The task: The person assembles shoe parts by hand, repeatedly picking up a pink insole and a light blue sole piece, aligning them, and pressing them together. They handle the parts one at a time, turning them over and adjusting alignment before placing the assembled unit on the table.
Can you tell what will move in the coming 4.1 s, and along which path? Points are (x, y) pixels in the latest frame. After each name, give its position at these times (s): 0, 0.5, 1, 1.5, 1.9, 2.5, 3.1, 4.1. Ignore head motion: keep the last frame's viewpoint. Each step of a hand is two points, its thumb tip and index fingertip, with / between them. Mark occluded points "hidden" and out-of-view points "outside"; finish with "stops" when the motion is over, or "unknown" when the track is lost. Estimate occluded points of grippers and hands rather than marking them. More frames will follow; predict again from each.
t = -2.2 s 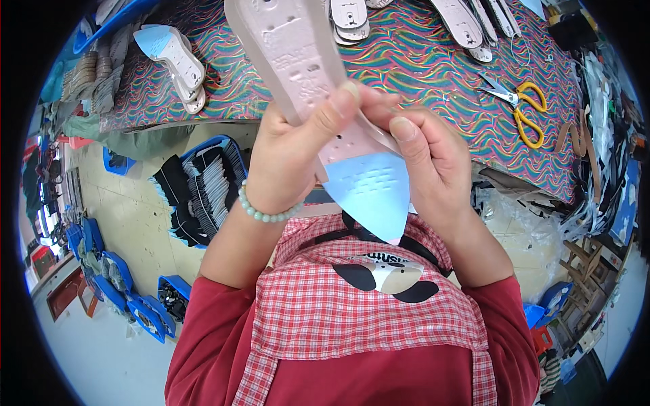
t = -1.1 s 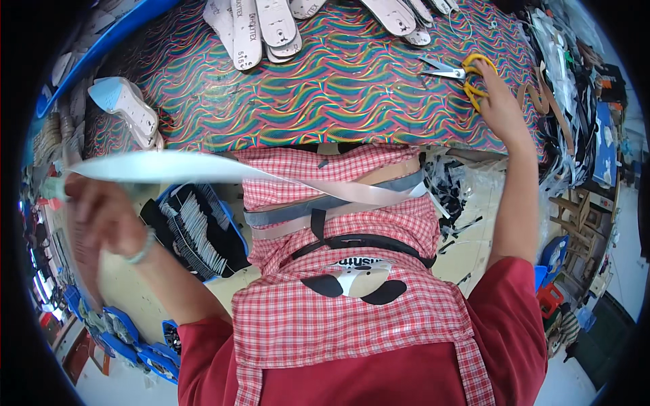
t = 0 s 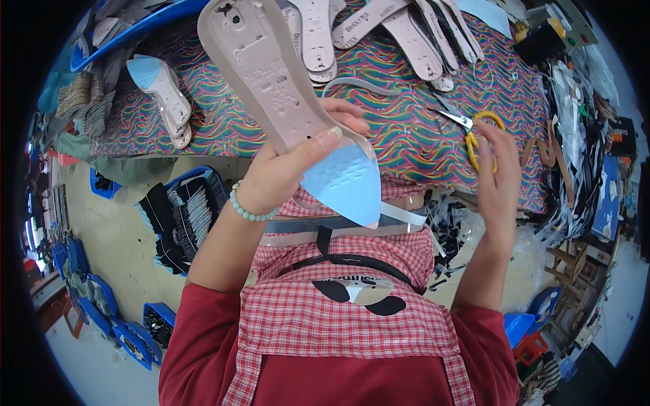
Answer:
pink insole with light blue toe: (303, 122) (287, 208) (158, 87) stops
pink insole with light blue toe: (316, 25) (316, 25) (316, 25) (310, 1) (313, 6) outside (323, 121) (295, 135)
long glossy pink edging strip: (361, 86) (361, 86) (324, 154) (342, 173) (354, 152) (324, 143) (397, 204) (359, 168)
left hand: (338, 131)/(363, 125) (135, 206)/(276, 49) (178, 124)/(187, 107) (325, 23)/(314, 4) (304, 20)/outside (260, 1)/outside (301, 128)/(289, 102) (307, 140)/(304, 113)
right hand: (473, 146)/(470, 125) (325, 214)/(318, 226) (383, 92)/(379, 74) (312, 107)/(313, 99) (372, 49)/(371, 39) (336, 29)/(331, 18) (390, 193)/(382, 185) (340, 144)/(347, 131)

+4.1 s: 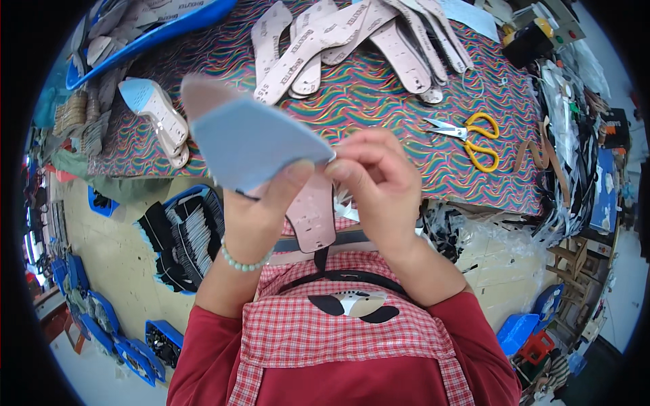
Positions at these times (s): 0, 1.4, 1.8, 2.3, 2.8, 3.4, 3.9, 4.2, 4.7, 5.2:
pink insole with light blue toe: (284, 167) (314, 130) (229, 144) (229, 139) (321, 181) (299, 184) (296, 182) (285, 187) (273, 187) (93, 239)
long glossy pink edging strip: (343, 198) (364, 221) (333, 164) (308, 230) (339, 234) (342, 180) (359, 218) (335, 194) (317, 198) (247, 170)
left hand: (298, 165)/(293, 138) (332, 134)/(355, 119) (263, 116)/(296, 132) (259, 126)/(298, 114) (330, 203)/(332, 180) (307, 140)/(333, 124) (285, 118)/(325, 113) (296, 165)/(322, 160) (303, 190)/(332, 172) (83, 190)/(87, 194)
right hand: (329, 167)/(336, 153) (352, 127)/(352, 106) (354, 167)/(354, 122) (343, 167)/(343, 147) (383, 183)/(378, 107) (330, 179)/(341, 164) (337, 203)/(350, 192) (363, 188)/(354, 188) (327, 204)/(319, 190) (489, 152)/(483, 122)

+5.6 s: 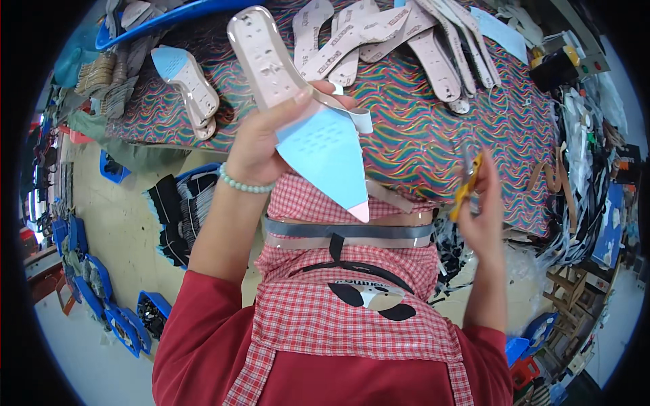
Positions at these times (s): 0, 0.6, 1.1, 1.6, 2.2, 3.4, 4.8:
pink insole with light blue toe: (300, 117) (302, 142) (317, 129) (339, 144) (393, 165) (184, 66) (185, 78)
yellow-handled scissors: (467, 186) (389, 185) (451, 189) (499, 159) stops
long glossy pink edging strip: (357, 120) (341, 102) (374, 117) (400, 134) (400, 134) (342, 143) (413, 208)
bunch of pink and blue insoles: (465, 41) (465, 41) (465, 41) (465, 41) (465, 41) (465, 41) (479, 34)
left hand: (301, 91)/(330, 85) (308, 117)/(335, 106) (334, 116)/(356, 111) (367, 163)/(377, 148) (308, 64)/(386, 79) (201, 97)/(191, 75) (445, 24)/(475, 21)
right hand: (461, 198)/(483, 153) (366, 217)/(383, 144) (437, 201)/(456, 162) (378, 185)/(371, 186) (368, 188)/(356, 207) (439, 118)/(442, 120) (416, 129)/(417, 124)

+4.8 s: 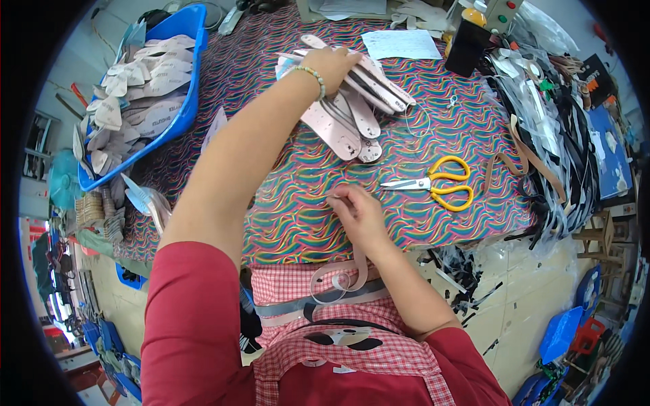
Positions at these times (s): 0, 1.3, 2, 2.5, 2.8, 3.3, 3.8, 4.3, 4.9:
pink insole with light blue toe: hidden (265, 105) (287, 224) (287, 224) (287, 224) (294, 240) (269, 248) (270, 251) (231, 262)
long glossy pink edging strip: (357, 269) (319, 287) (323, 286) (366, 282) (327, 321) (301, 268) (295, 269) (286, 271) (274, 255)
bunch of pink and blue insoles: (350, 76) (253, 106) (254, 161) stops
left hand: (335, 75)/(360, 54) (267, 145)/(267, 127) (290, 272)/(283, 236) (283, 317)/(287, 306) (267, 311)/(268, 290) (271, 258)/(285, 240) (256, 252)/(257, 236) (260, 263)/(257, 242) (197, 265)/(216, 219)
right hand: (334, 198)/(335, 192) (257, 214)/(249, 205) (354, 232)/(339, 224) unknown

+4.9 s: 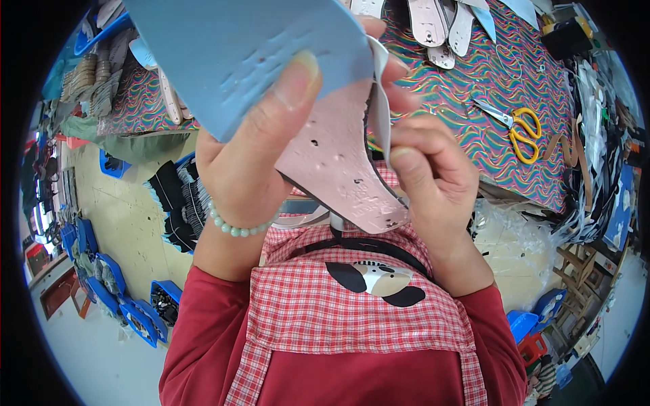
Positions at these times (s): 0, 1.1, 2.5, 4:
pink insole with light blue toe: (300, 112) (374, 88) (301, 78) (343, 119)
long glossy pink edging strip: (382, 117) (407, 166) (397, 128) (399, 107)
left hand: (282, 70)/(340, 16) (403, 111)/(390, 63) (330, 61)/(364, 91) (363, 91)/(377, 41)
right hand: (390, 152)/(382, 135) (387, 136)/(401, 126) (410, 131)/(415, 86) (383, 131)/(400, 111)

